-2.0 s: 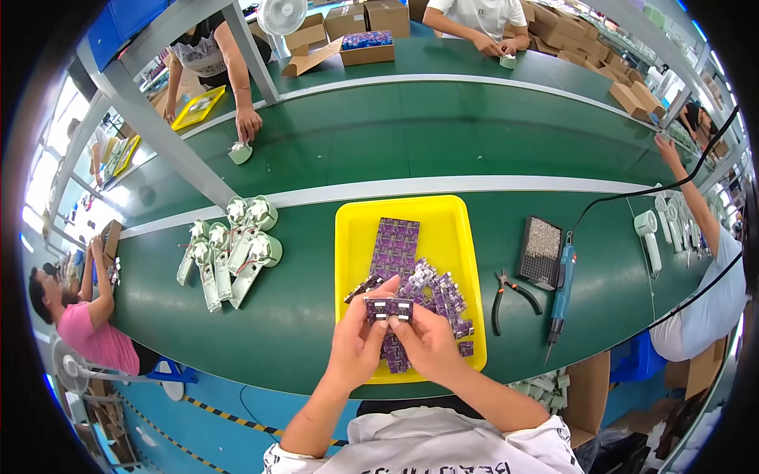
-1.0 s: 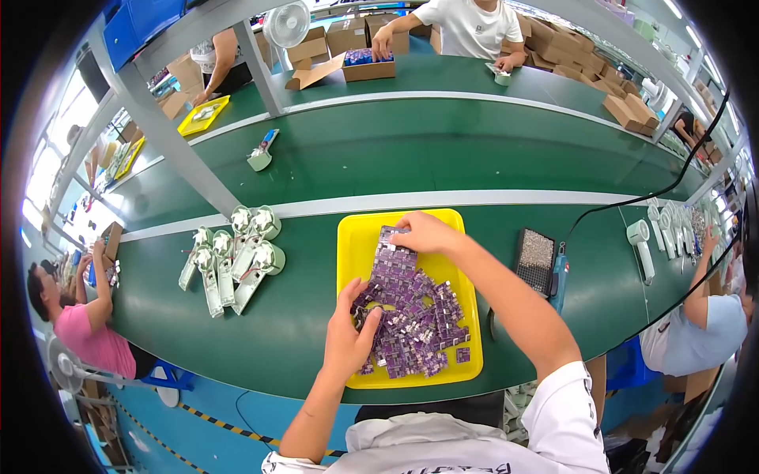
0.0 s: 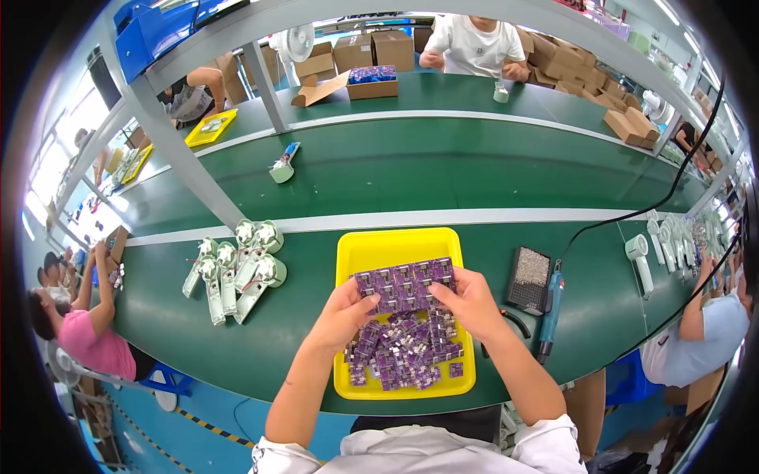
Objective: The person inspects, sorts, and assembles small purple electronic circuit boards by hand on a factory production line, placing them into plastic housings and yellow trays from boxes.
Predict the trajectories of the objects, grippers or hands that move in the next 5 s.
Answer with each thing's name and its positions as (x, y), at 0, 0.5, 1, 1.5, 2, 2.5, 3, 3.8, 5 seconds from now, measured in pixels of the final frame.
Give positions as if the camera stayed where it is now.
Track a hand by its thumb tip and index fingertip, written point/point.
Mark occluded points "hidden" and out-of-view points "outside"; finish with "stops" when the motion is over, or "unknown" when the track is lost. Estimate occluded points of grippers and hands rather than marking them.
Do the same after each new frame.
large purple circuit board panel: (406, 286) (426, 277) (403, 292) (415, 288) (401, 293) (382, 294) (404, 294) (396, 259) hidden
left hand: (379, 296)/(384, 273) (381, 298)/(375, 263) (387, 302)/(390, 269) (385, 298)/(370, 254) (392, 302)/(395, 275) (384, 302)/(388, 275) (403, 309)/(404, 281) (382, 275)/(381, 252) (399, 272)/(404, 244)
right hand: (430, 285)/(422, 277) (435, 281)/(430, 272) (417, 293)/(411, 284) (417, 290)/(413, 283) (404, 301)/(401, 291) (420, 294)/(412, 281) (404, 294)/(392, 275) (397, 262)/(392, 244) (428, 249)/(427, 243)

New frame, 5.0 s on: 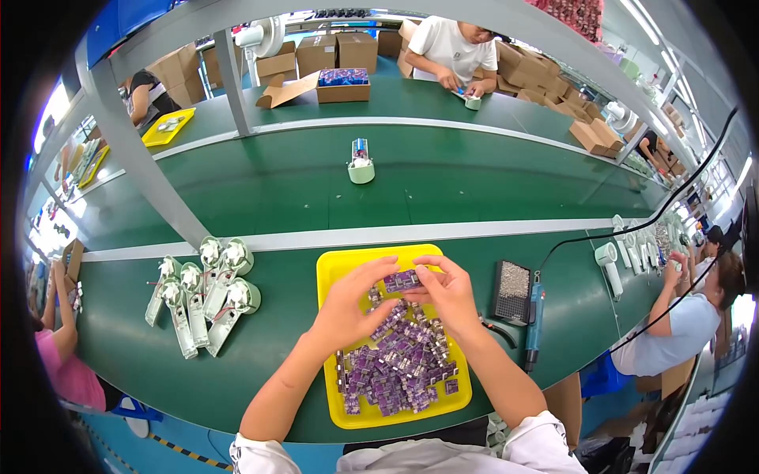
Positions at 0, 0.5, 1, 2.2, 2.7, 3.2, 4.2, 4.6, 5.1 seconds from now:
purple circuit board strip: hidden hidden hidden hidden hidden hidden hidden (361, 281) (358, 258)
left hand: (391, 294)/(395, 265) (385, 283)/(387, 265) (376, 273)/(379, 249) (388, 289)/(394, 273) (381, 284)/(386, 265) (392, 286)/(394, 266) (358, 290)/(373, 273) (355, 281)/(360, 273) (351, 263)/(350, 254)
right hand: (417, 269)/(413, 261) (412, 284)/(409, 266) (395, 276)/(391, 263) (416, 281)/(414, 275) (402, 288)/(398, 274) (398, 281)/(392, 268) (401, 298)/(395, 280) (379, 311)/(373, 299) (416, 270)/(409, 263)

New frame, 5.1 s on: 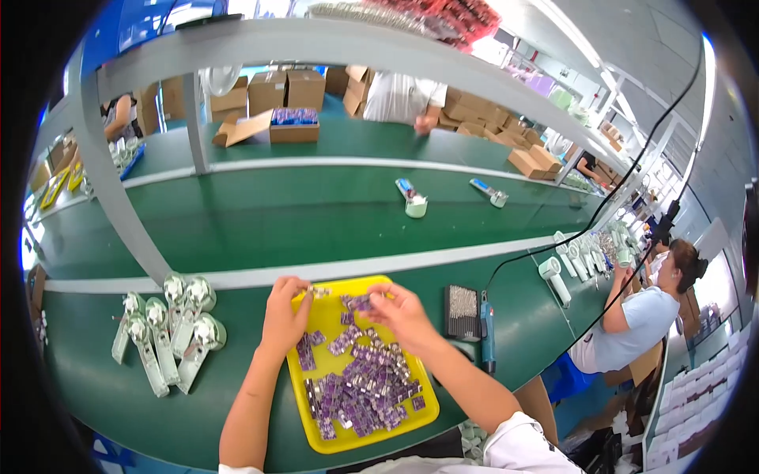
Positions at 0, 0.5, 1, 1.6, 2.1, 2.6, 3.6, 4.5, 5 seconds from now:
purple circuit board strip: (317, 292) (341, 287) (353, 309) (381, 303) (366, 301) (354, 301) hidden hidden hidden
purple circuit board strip: (306, 352) (306, 352) (306, 352) hidden hidden hidden (309, 348) (340, 303) (351, 298)
left hand: (310, 297)/(309, 288) (328, 289)/(333, 293) (342, 299)/(347, 298) (361, 310)/(365, 298) (359, 307)/(356, 297) (349, 307)/(351, 297) (302, 294)/(300, 275) (343, 300)/(342, 284) (341, 308)/(342, 288)
right hand: (372, 299)/(365, 293) (392, 308)/(378, 299) (376, 315)/(370, 297) (380, 308)/(375, 300) (377, 304)/(373, 295) (361, 308)/(355, 290) (319, 350)/(305, 328) (372, 294)/(370, 280) (357, 310)/(350, 291)

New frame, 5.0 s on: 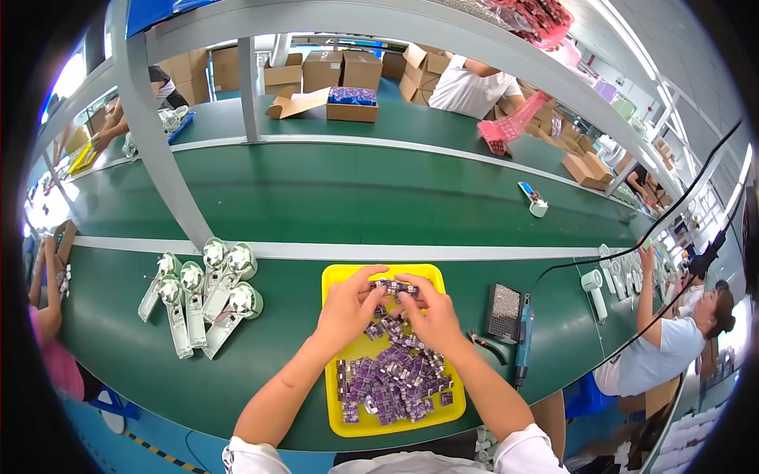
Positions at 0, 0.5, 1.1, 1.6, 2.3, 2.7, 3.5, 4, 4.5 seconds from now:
purple circuit board strip: hidden hidden hidden (395, 321) (394, 301) (391, 292) (393, 290) hidden hidden
purple circuit board strip: hidden hidden hidden hidden hidden hidden hidden (409, 344) (419, 332)
left hand: (382, 295)/(386, 275) (384, 305)/(393, 280) (379, 295)/(383, 277) (370, 298)/(380, 267) (379, 306)/(375, 296) (383, 302)/(379, 285) (387, 294)/(385, 279) (393, 327)/(394, 296) (409, 334)/(413, 326)
right hand: (398, 299)/(394, 279) (395, 302)/(384, 286) (400, 292)/(397, 276) (427, 318)/(420, 296) (410, 308)/(413, 296) (403, 308)/(399, 292) (402, 297)/(400, 279) (421, 353)/(422, 337) (433, 342)/(433, 330)

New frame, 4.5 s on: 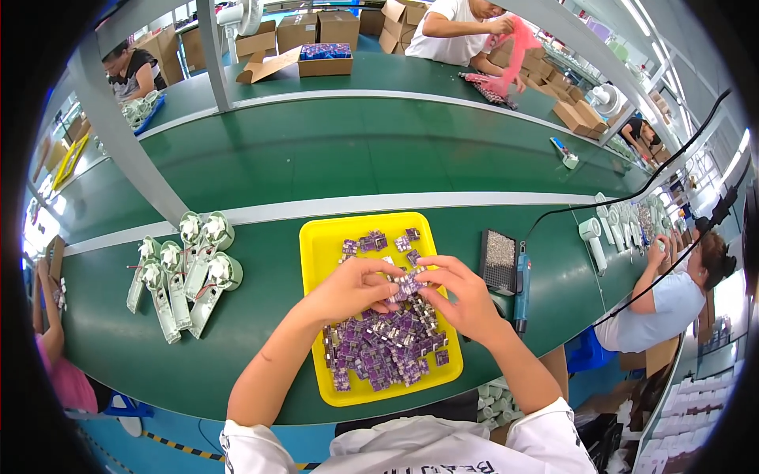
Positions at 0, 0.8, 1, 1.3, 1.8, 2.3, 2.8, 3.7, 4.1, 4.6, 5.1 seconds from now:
purple circuit board strip: (408, 283) (391, 257) (393, 249) (389, 252) hidden hidden hidden hidden hidden hidden hidden
purple circuit board strip: hidden hidden hidden hidden hidden (419, 278) (404, 269) (388, 248) (374, 245) (383, 250) (376, 238)
left hand: (397, 286)/(402, 277) (383, 263)/(391, 250) (375, 257)/(382, 244) (380, 258)/(389, 245) (351, 236)/(354, 218) (375, 259)/(375, 246) (381, 263)/(381, 251) (377, 253)/(378, 238) (370, 243)/(377, 232) (379, 255)/(387, 243) (369, 244)/(373, 228)
right hand: (424, 294)/(422, 280) (408, 264)/(405, 246) (406, 263)/(407, 232) (395, 265)/(391, 235) (401, 236)/(396, 215) (408, 290)/(413, 268) (406, 281)/(409, 256) (398, 256)/(395, 241) (386, 280)/(390, 253) (386, 253)/(379, 239) (380, 243)/(375, 225)

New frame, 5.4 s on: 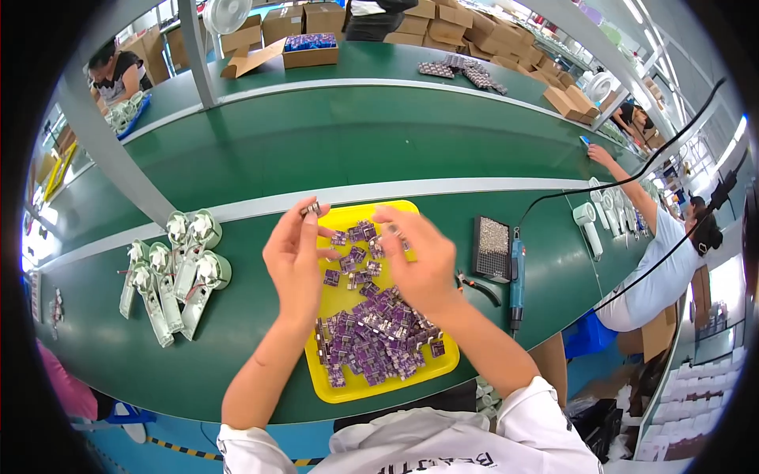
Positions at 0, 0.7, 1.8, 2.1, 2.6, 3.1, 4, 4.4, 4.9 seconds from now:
purple circuit board strip: hidden (417, 280) (396, 242) (389, 250) (390, 255) (403, 248) (375, 277) (373, 274) (348, 242)
left hand: (308, 213)/(315, 201) (377, 269)/(378, 243) (385, 256)/(388, 234) (377, 259)/(383, 242) (381, 261)/(383, 234) (391, 259)/(391, 239) (371, 278)/(369, 253) (366, 278)/(369, 257) (349, 265)/(353, 227)
right hand: (388, 226)/(383, 207) (422, 296)/(420, 272) (408, 240)/(407, 227) (399, 253)/(395, 237) (392, 258)/(384, 243) (400, 252)/(395, 242) (407, 276)/(390, 251) (398, 266)/(392, 227) (447, 275)/(445, 255)

